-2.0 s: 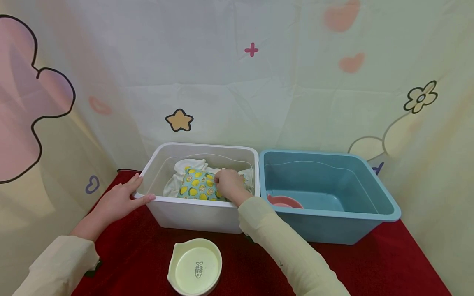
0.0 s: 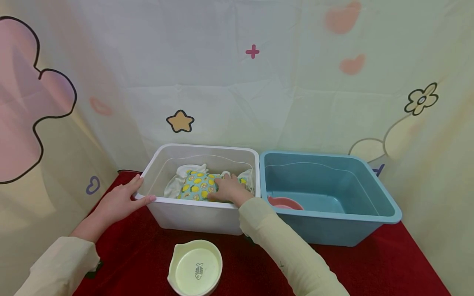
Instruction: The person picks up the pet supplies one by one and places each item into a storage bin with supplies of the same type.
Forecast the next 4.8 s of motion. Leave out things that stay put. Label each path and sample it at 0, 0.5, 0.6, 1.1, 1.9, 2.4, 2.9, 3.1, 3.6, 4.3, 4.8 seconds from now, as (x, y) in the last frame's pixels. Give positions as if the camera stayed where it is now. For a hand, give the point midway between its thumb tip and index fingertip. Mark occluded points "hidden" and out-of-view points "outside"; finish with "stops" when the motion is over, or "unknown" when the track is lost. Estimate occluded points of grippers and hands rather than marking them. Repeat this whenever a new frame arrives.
right hand: (216, 185) (215, 183) (215, 183) (213, 178) (210, 177) (212, 180) (213, 183) (213, 184) (214, 186) (213, 193) (213, 200)

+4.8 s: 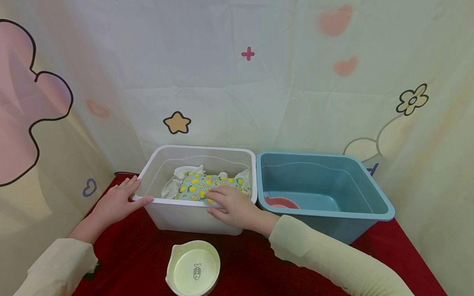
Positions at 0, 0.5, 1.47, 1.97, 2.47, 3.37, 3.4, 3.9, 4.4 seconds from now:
right hand: (210, 200) (208, 209) (208, 223) (209, 230) (210, 234) (212, 240) (212, 240) (212, 242) (212, 245)

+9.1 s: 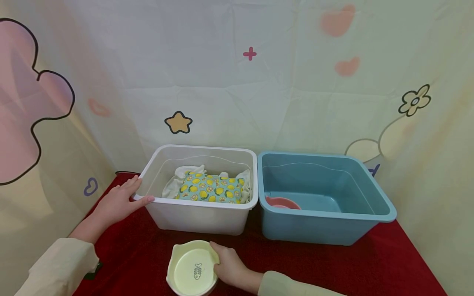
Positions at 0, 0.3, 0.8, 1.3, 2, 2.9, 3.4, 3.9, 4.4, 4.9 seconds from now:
cream pet bowl with fish drawing: (194, 268) (194, 268) (195, 269) (197, 269) (203, 272) (207, 273) (209, 272) (213, 273) (216, 272) (219, 270)
right hand: (218, 247) (218, 247) (219, 247) (219, 246) (222, 247) (225, 247) (226, 247) (229, 247) (231, 244) (233, 242)

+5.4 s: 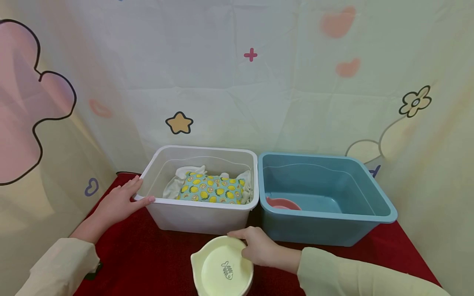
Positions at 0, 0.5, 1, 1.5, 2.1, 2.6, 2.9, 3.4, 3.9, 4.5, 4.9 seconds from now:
cream pet bowl with fish drawing: (223, 268) (226, 266) (230, 264) (233, 262) (237, 259) (241, 252) (243, 250) (247, 244) (249, 239) (253, 232) (256, 229)
right hand: (237, 239) (239, 235) (242, 232) (246, 229) (251, 224) (255, 219) (256, 217) (260, 212) (262, 209) (266, 202) (269, 199)

